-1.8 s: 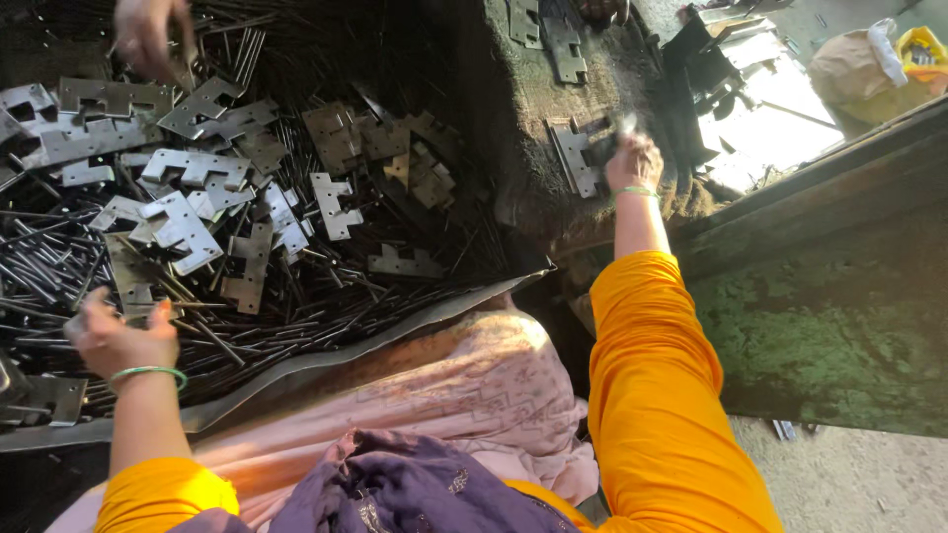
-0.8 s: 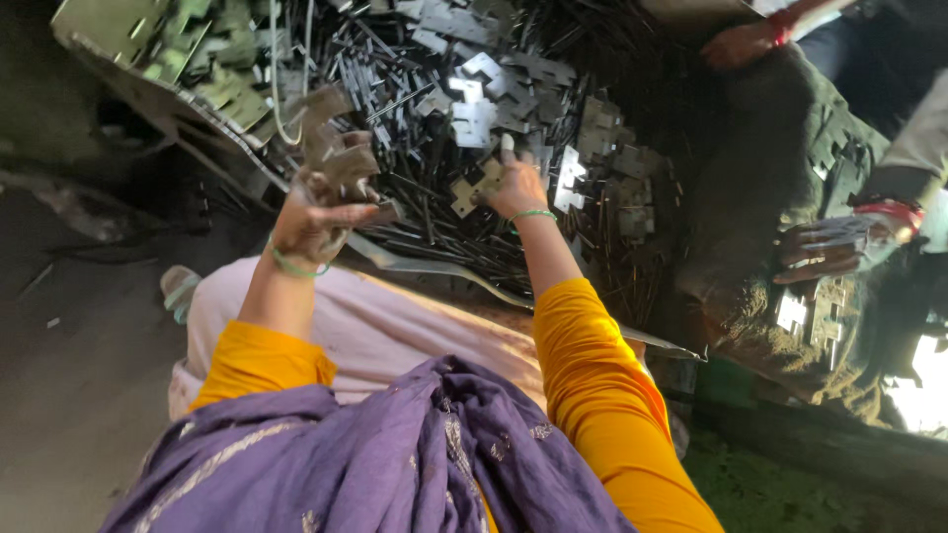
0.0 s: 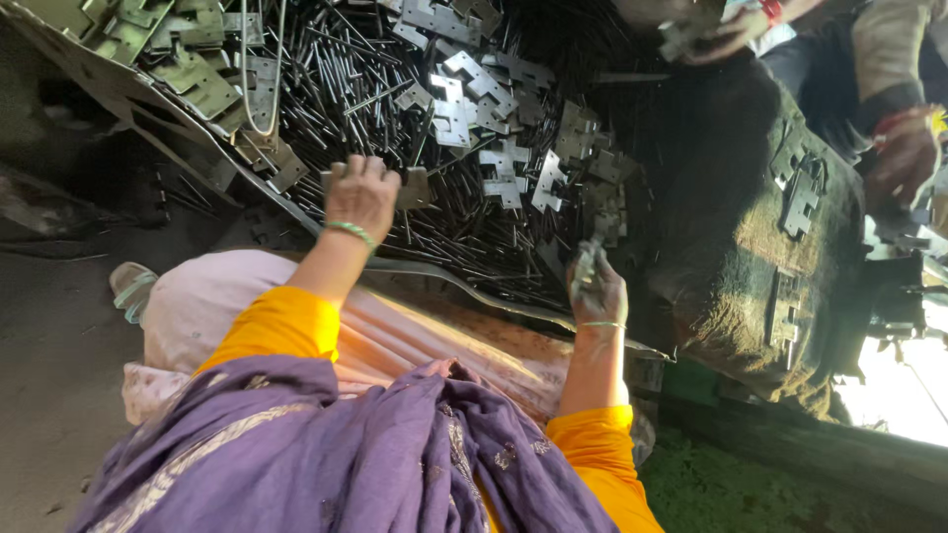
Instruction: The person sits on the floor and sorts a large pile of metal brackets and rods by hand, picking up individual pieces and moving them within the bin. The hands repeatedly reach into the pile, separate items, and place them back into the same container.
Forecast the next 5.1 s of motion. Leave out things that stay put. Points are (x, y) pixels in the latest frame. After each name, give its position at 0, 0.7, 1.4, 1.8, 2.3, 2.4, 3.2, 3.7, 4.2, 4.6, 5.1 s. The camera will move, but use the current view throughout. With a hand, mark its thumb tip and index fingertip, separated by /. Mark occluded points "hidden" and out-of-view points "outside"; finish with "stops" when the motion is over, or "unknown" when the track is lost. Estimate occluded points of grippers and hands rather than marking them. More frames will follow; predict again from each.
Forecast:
notched metal hinge plate: (382, 188) (522, 213) (740, 187) (812, 250) (762, 258) (762, 258) (762, 258) hidden hidden hidden hidden
notched metal hinge plate: (590, 266) (505, 236) (675, 210) (811, 259) (771, 265) (771, 265) (771, 265) hidden hidden hidden hidden
shiny notched hinge plate: (452, 111) (452, 111) (446, 115) (447, 191) (367, 145) (384, 128) (435, 125) (469, 236) (607, 226) (721, 244) (762, 272)
shiny notched hinge plate: (550, 181) (550, 181) (550, 181) (550, 181) (547, 163) (546, 166) (581, 252) (485, 238) (605, 237) (730, 254) (771, 278)
notched metal hinge plate: hidden hidden hidden (454, 106) (454, 106) (454, 106) (454, 106) (454, 106) (454, 106) (422, 154) (311, 122)
left hand: (385, 188)/(386, 185) (454, 204)/(473, 199) (430, 180)/(435, 159) (426, 161)/(424, 162) (372, 107)/(394, 112) (410, 142)/(399, 125) (424, 158)/(424, 137) (466, 205)/(493, 224) (455, 169)/(449, 154) (397, 141)/(395, 146) (323, 107)/(343, 108)
right hand: (601, 250)/(594, 242) (495, 275)/(488, 241) (593, 253)/(596, 224) (764, 291)/(780, 276) (549, 187)/(529, 167) (553, 180)/(538, 163) (595, 228)/(576, 211) (489, 266)/(484, 239) (593, 243)/(595, 211) (698, 273)/(709, 261) (628, 248)/(634, 235)

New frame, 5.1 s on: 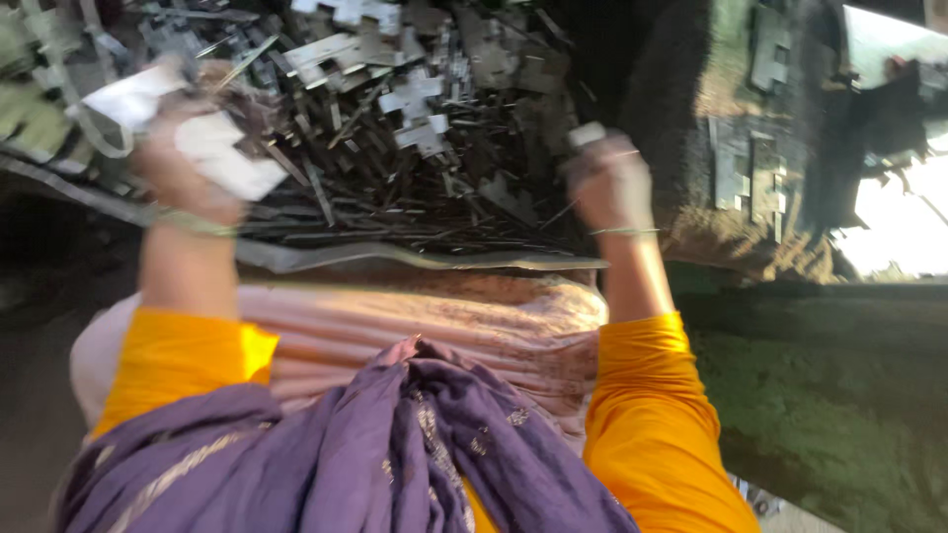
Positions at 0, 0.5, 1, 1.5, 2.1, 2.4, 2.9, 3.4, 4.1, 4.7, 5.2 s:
notched metal hinge plate: (185, 130) (329, 197) (332, 193) (465, 192) (510, 181) (515, 185) (583, 145) (710, 159) (717, 198) stops
dull notched hinge plate: (511, 200) (506, 194) (499, 185) (482, 197) (524, 187) (529, 191) (597, 155) (724, 164) (730, 201) stops
notched metal hinge plate: hidden (355, 53) (355, 53) (355, 53) (355, 53) (350, 94) (341, 167) (304, 184) (220, 133) (333, 200) (287, 210)
notched metal hinge plate: hidden (429, 131) (429, 131) (429, 131) (429, 131) (429, 131) (429, 131) (429, 131) (427, 142) (482, 223) (480, 207)
left hand: (190, 110)/(219, 103) (347, 204)/(351, 202) (352, 180)/(359, 158) (434, 132)/(422, 129) (354, 66)/(363, 29) (349, 69)/(348, 58) (303, 224)/(311, 197) (330, 195)/(308, 171) (226, 185)/(206, 145) (344, 202)/(353, 202) (332, 183)/(333, 164)
right hand: (593, 174)/(596, 159) (524, 187)/(517, 171) (503, 190)/(509, 152) (491, 213)/(494, 165) (529, 209)/(534, 168) (534, 212)/(538, 168) (579, 192)/(590, 167) (650, 161)/(656, 137) (462, 170)/(447, 140) (509, 208)/(516, 184) (493, 200)/(492, 177)

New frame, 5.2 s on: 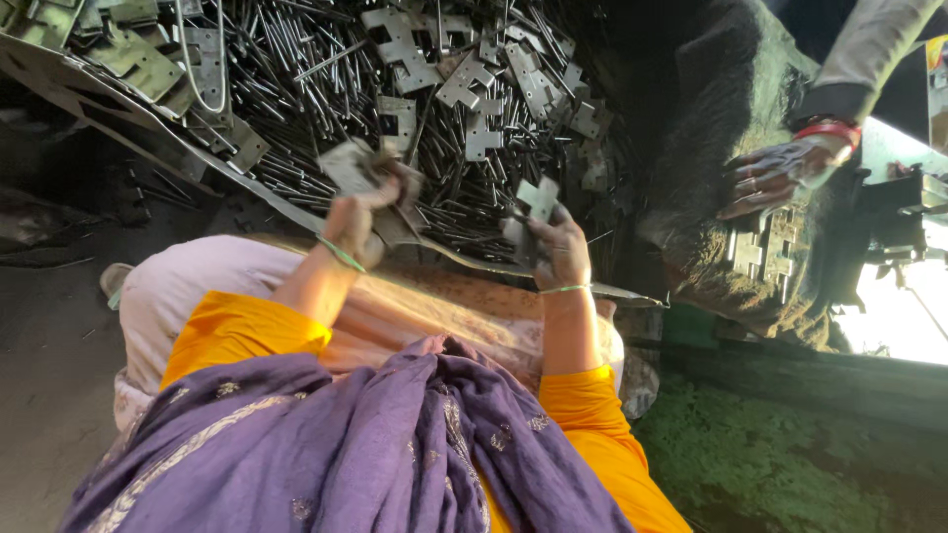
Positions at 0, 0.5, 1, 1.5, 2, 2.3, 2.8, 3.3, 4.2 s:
U-shaped metal rod: (201, 52) (201, 52) (201, 52) (201, 52) (201, 52) (251, 30) (301, 96) (318, 150) (302, 72)
notched metal hinge plate: (370, 190) (491, 201) (785, 224) (752, 246) hidden hidden hidden hidden hidden
notched metal hinge plate: (533, 219) (509, 208) (791, 230) (765, 250) hidden hidden hidden hidden hidden
left hand: (400, 176)/(403, 160) (478, 230)/(467, 191) (409, 201)/(409, 167) (366, 155)/(357, 122) (290, 120)/(267, 83) (317, 125)/(310, 110) (401, 179)/(407, 175) (445, 222)/(455, 215) (209, 97)/(141, 92)
right hand: (537, 217)/(540, 196) (514, 230)/(508, 192) (709, 244)/(720, 243) (519, 225)/(526, 207) (518, 223)/(518, 206) (522, 214)/(523, 199) (523, 210)/(523, 197) (508, 197)/(501, 190) (400, 171)/(394, 106)

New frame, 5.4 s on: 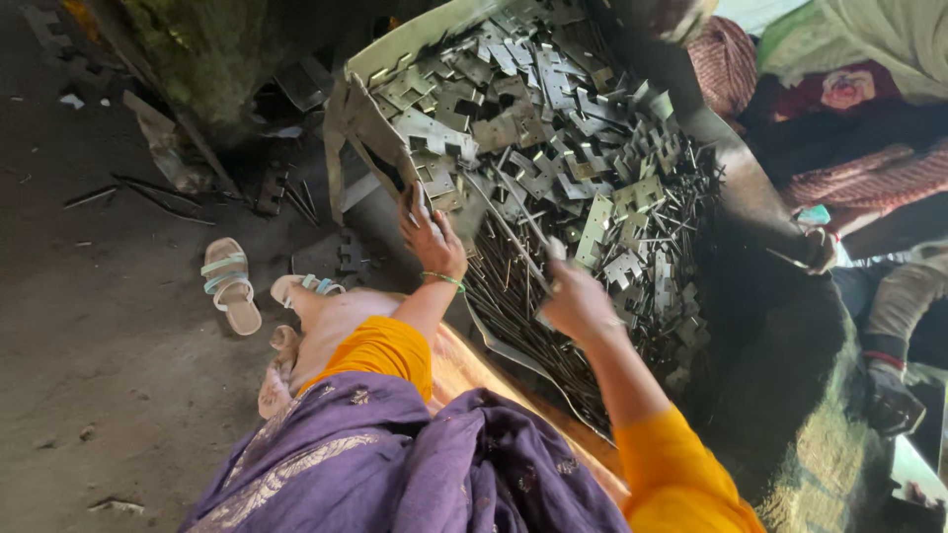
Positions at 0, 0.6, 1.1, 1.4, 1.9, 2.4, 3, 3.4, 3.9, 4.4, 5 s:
U-shaped metal rod: (515, 234) (454, 132) (537, 284) (664, 282) (453, 121) (583, 258) (474, 173) (503, 232) (582, 345) (594, 324) (601, 270)
left hand: (440, 210)/(418, 181) (432, 212)/(415, 186) (434, 209)/(415, 184) (433, 212)/(414, 186) (432, 210)/(413, 185) (434, 210)/(415, 185) (434, 211)/(416, 187) (437, 214)/(418, 188) (440, 211)/(428, 186) (523, 286)/(525, 251) (525, 334)/(538, 312)
right hand: (558, 294)/(556, 237) (465, 194)/(476, 171) (592, 363)/(589, 295) (643, 354)/(653, 321) (471, 180)/(476, 154) (629, 332)/(632, 273) (504, 226)/(502, 202) (571, 293)/(554, 243) (632, 414)/(629, 365) (612, 403)/(616, 392) (587, 344)/(612, 329)

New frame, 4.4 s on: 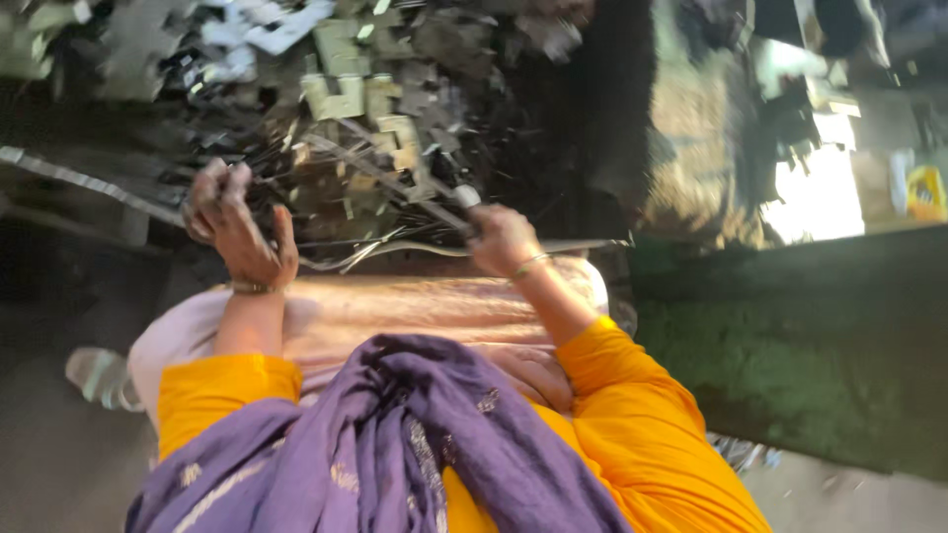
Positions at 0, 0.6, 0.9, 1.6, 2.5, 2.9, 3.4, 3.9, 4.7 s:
U-shaped metal rod: (397, 178) (345, 121) (352, 114) (178, 159) stops
bunch of dull hinge plates: hidden hidden hidden hidden (509, 115) (516, 141) (545, 110) (464, 183) (430, 208)
left hand: (279, 206)/(237, 172) (346, 239)/(335, 211) (330, 233)/(326, 217) (303, 220)/(309, 216) (316, 200)/(311, 185) (315, 201)/(311, 189) (322, 201)/(316, 189) (330, 200)/(325, 190) (328, 198)/(324, 193)
right hand: (477, 231)/(475, 218) (396, 205)/(413, 169) (406, 202)/(418, 177) (386, 152)/(397, 135) (516, 110)/(538, 118) (515, 108)/(530, 111) (548, 115)/(572, 106) (492, 195)/(498, 174) (545, 169)/(555, 147)

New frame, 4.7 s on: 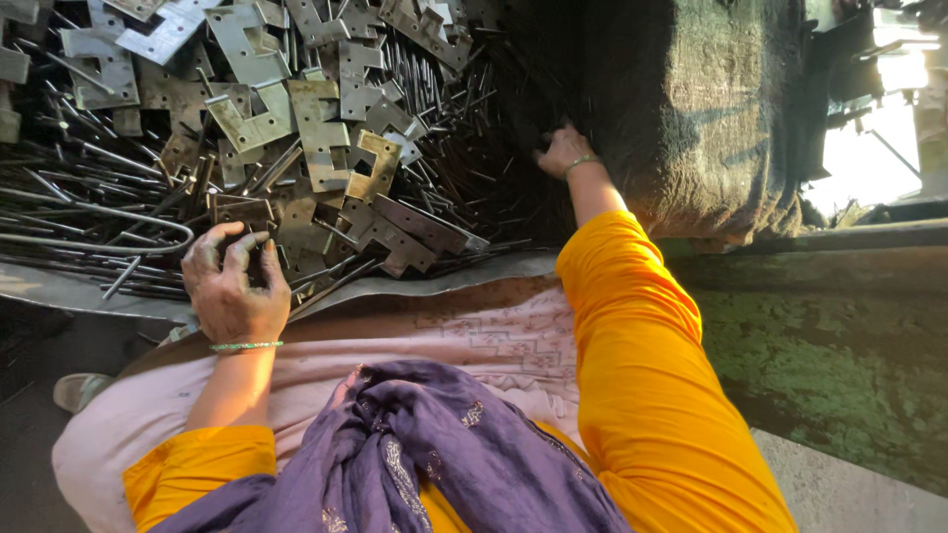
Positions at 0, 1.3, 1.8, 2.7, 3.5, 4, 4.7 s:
tarnished notched hinge plate: hidden (538, 92) (471, 207) hidden hidden hidden hidden
notched metal hinge plate: hidden hidden hidden hidden hidden (306, 133) (178, 111)
notched metal hinge plate: hidden hidden hidden hidden (415, 227) (414, 214) (445, 198)
left hand: (269, 247)/(263, 243) (272, 250)/(266, 240) (271, 247)/(266, 239) (268, 230)/(206, 192) (303, 206)/(290, 172) (360, 154)/(345, 104) (155, 147)/(143, 136)
right hand: (534, 162)/(545, 135) (533, 135)/(546, 105) (507, 191)/(487, 171) (431, 83)/(434, 76) (426, 209)/(432, 186) (435, 217)/(442, 199) (460, 195)/(475, 162)

